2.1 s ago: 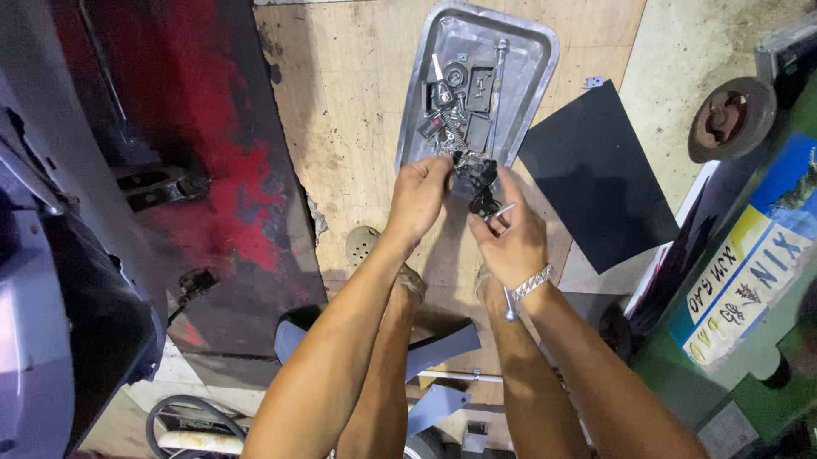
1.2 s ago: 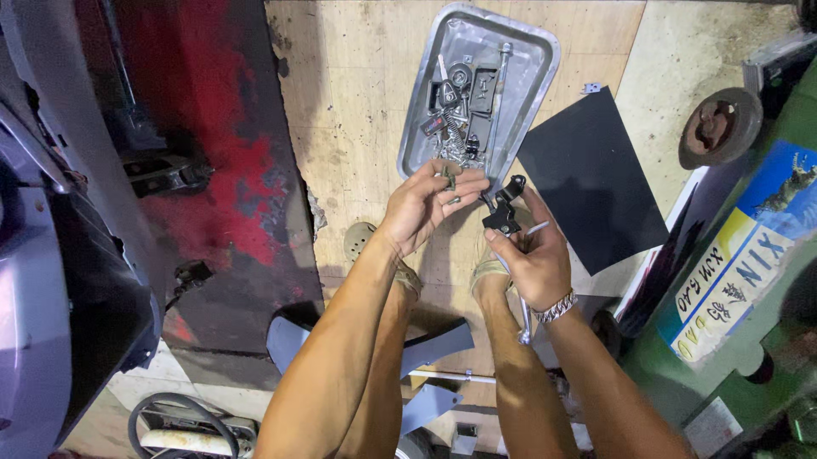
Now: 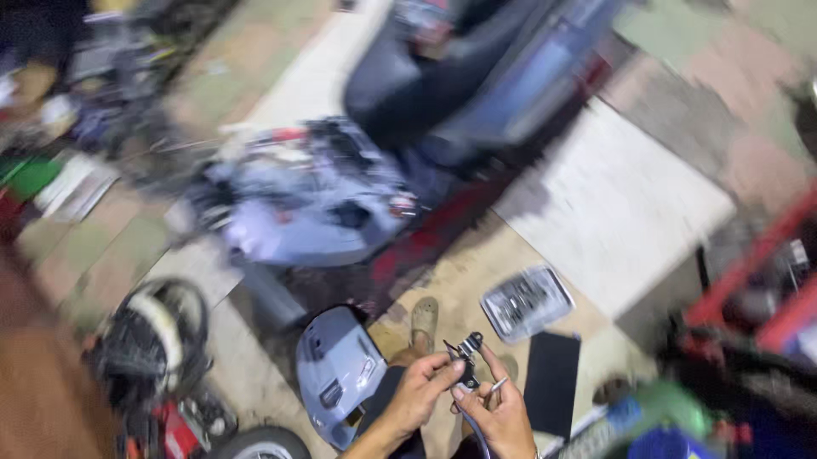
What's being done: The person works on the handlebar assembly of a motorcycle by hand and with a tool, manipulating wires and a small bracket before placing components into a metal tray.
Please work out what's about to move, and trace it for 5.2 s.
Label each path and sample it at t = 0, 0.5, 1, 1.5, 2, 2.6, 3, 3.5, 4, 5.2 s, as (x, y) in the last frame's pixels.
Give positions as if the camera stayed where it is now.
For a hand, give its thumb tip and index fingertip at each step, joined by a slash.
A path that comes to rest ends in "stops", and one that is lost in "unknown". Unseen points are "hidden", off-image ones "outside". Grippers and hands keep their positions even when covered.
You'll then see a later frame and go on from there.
silver brake lever with black bracket: (467, 376) (342, 350) (331, 356) (341, 333) (350, 315) (345, 323) (332, 325) stops
silver hex key: (498, 385) (445, 325) (370, 242) hidden hidden (378, 237) (377, 239) stops
left hand: (459, 367)/(462, 381) (304, 337)/(323, 333) (302, 331)/(330, 334) (312, 309)/(334, 299) (347, 338)/(351, 315) (263, 297)/(282, 290) (300, 282)/(313, 277) (313, 288)/(317, 277) (311, 283)/(313, 284) (314, 262)/(315, 255)
right hand: (457, 395)/(479, 347) (451, 344)/(442, 343) (352, 245)/(358, 278) (355, 242)/(360, 268) (357, 246)/(355, 256) (355, 256)/(351, 265) (354, 257)/(352, 268) (354, 257)/(352, 269) (350, 260)/(349, 270) (351, 272)/(343, 271)

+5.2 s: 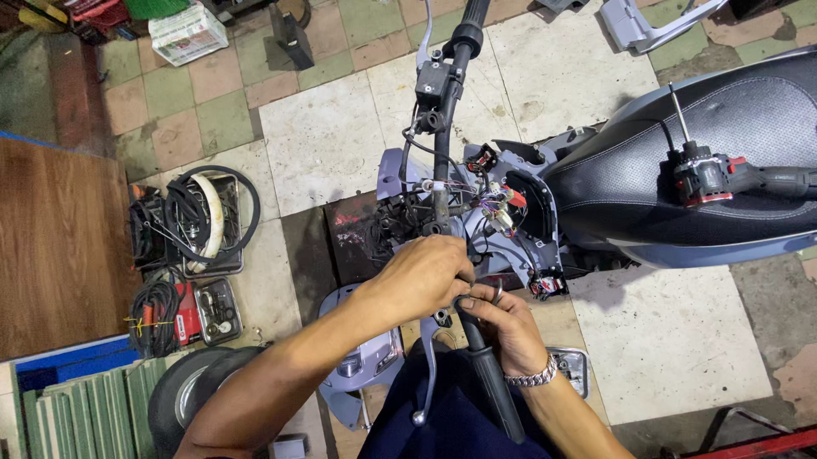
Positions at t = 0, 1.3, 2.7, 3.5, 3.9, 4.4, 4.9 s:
silver brake lever with black bracket: (429, 329) (427, 329) (429, 366) (431, 375) (433, 382) (430, 340) (430, 339)
silver hex key: (498, 296) (430, 243) (438, 301) (423, 321) (426, 311) (431, 298) (419, 311)
left hand: (463, 288)/(465, 282) (424, 235)/(417, 221) (443, 299)/(425, 299) (443, 301)/(434, 282) (433, 314)/(439, 296) (443, 302)/(450, 268) (449, 296)/(432, 284)

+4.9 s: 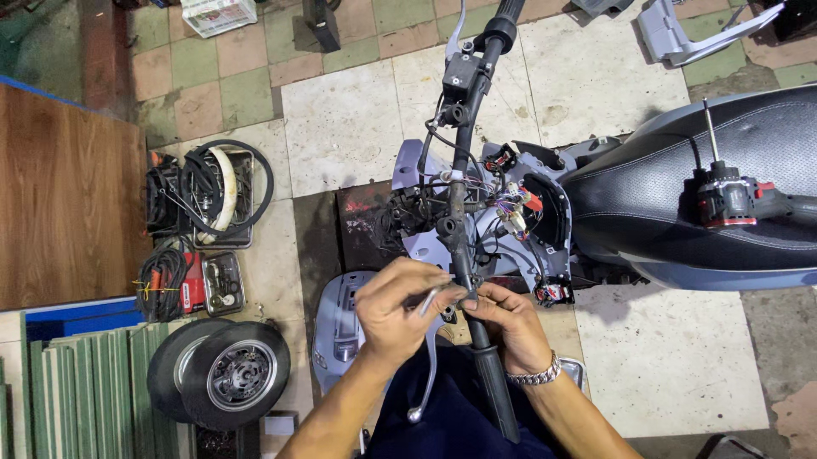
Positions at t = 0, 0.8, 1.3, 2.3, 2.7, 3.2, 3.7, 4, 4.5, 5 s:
silver brake lever with black bracket: (433, 331) (432, 369) (430, 382) (432, 333) (433, 335) (432, 334) (432, 371) (430, 371) (431, 379) (423, 402)
silver hex key: (426, 302) (429, 315) (433, 308) (441, 296) (434, 285) (418, 279) (459, 283) (460, 275) (473, 306) (465, 291)
left hand: (459, 290)/(443, 276) (456, 303)/(476, 282) (440, 304)/(455, 276) (434, 291)/(453, 282) (452, 303)/(443, 269) (437, 291)/(436, 254) (475, 301)/(467, 257) (473, 288)/(465, 276) (467, 286)/(474, 263) (458, 300)/(465, 273)
right hand: (470, 305)/(468, 296) (474, 305)/(464, 290) (471, 304)/(463, 289) (470, 298)/(458, 292) (464, 290)/(458, 298) (465, 290)/(455, 297) (467, 294)/(453, 289) (463, 293)/(453, 296) (465, 292)/(452, 290) (464, 291)/(453, 289)

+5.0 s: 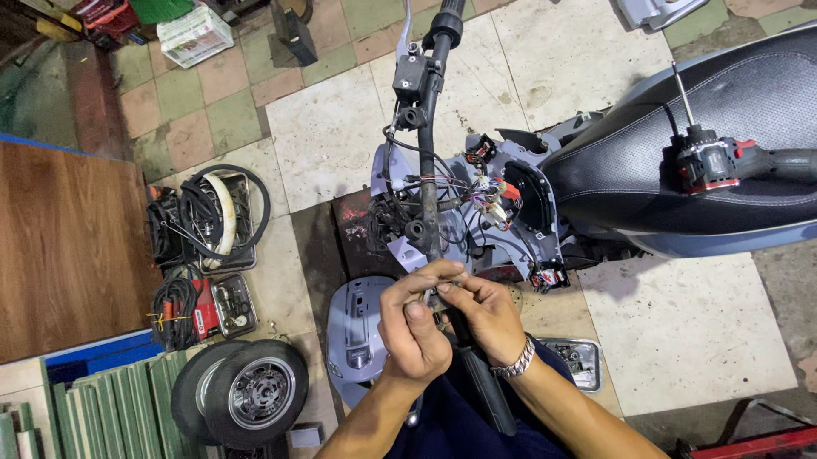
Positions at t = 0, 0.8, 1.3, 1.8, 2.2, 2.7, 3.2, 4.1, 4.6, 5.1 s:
silver brake lever with black bracket: (416, 405) (418, 416) (431, 355) (442, 311) (432, 354) hidden hidden hidden hidden hidden
silver hex key: (428, 296) (450, 301) (451, 291) (450, 297) hidden hidden hidden (459, 292) (446, 299) (448, 296)
left hand: (419, 306)/(428, 277) (484, 308)/(460, 273) (456, 259)/(464, 268) (464, 295)/(452, 264) (452, 252)/(470, 258) (479, 287)/(472, 267) (467, 310)/(462, 290) (462, 297)/(457, 280) (481, 290)/(489, 283) (475, 290)/(463, 256)
right hand: (447, 291)/(437, 290) (452, 293)/(444, 295) (455, 291)/(448, 295) (460, 289)/(448, 287) (459, 288)/(452, 293) (466, 286)/(458, 293) (463, 289)/(451, 289) (461, 290)/(448, 289) (464, 289)/(453, 291) (465, 284)/(449, 290)

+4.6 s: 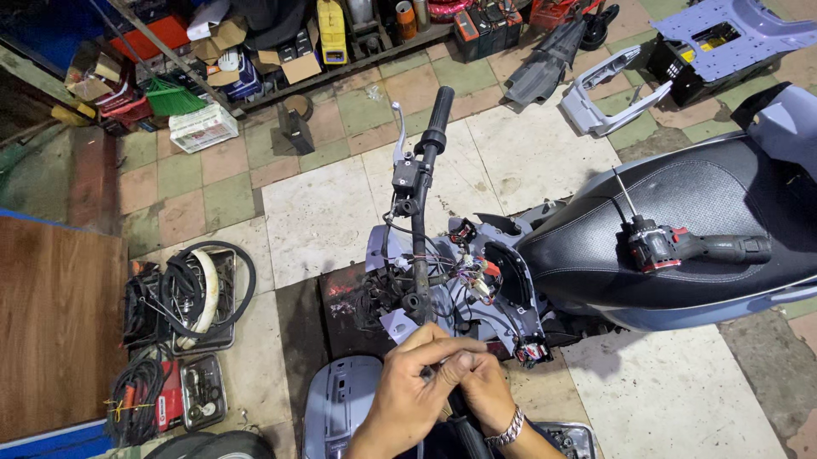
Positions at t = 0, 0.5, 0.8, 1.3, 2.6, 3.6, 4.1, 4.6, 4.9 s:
silver brake lever with black bracket: hidden hidden (430, 383) (415, 425) (412, 400) (413, 407) (414, 408) outside (419, 450)
silver hex key: (434, 367) (436, 364) (437, 362) (431, 351) (405, 351) (407, 369) (408, 377) (402, 394) (405, 362)
left hand: (466, 357)/(473, 351) (461, 358)/(448, 325) (447, 377)/(438, 342) (432, 328)/(452, 325) (382, 360)/(387, 332) (391, 378)/(401, 353) (411, 367)/(400, 352) (420, 374)/(413, 359) (421, 366)/(418, 355)

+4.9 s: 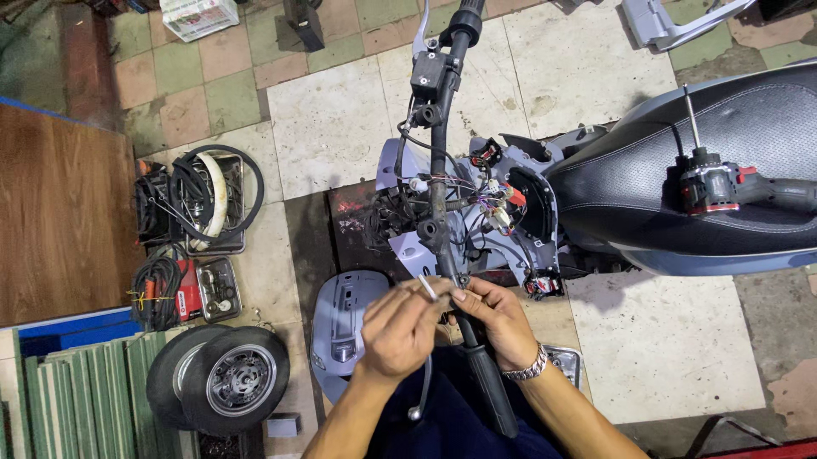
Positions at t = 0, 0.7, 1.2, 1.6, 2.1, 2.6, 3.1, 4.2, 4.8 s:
silver brake lever with black bracket: (428, 370) (426, 325) (429, 316) (427, 315) (428, 310) (421, 308) (420, 312) stops
silver hex key: (428, 288) (412, 264) (428, 274) (444, 284) (432, 273) (434, 266) (437, 259) (447, 258) (446, 260)
left hand: (445, 294)/(442, 282) (429, 272)/(429, 256) (449, 279)/(456, 280) (451, 275)/(458, 277) (452, 271)/(457, 275) (447, 266)/(455, 268) (446, 268)/(457, 269) (449, 274)/(460, 276) (450, 271)/(458, 267)
right hand: (460, 296)/(449, 293) (479, 296)/(425, 278) (459, 297)/(437, 283) (454, 293)/(423, 286) (430, 247)/(419, 285) (437, 257)/(463, 298) (442, 271)/(430, 270) (463, 249)/(432, 267) (431, 230)/(446, 288)

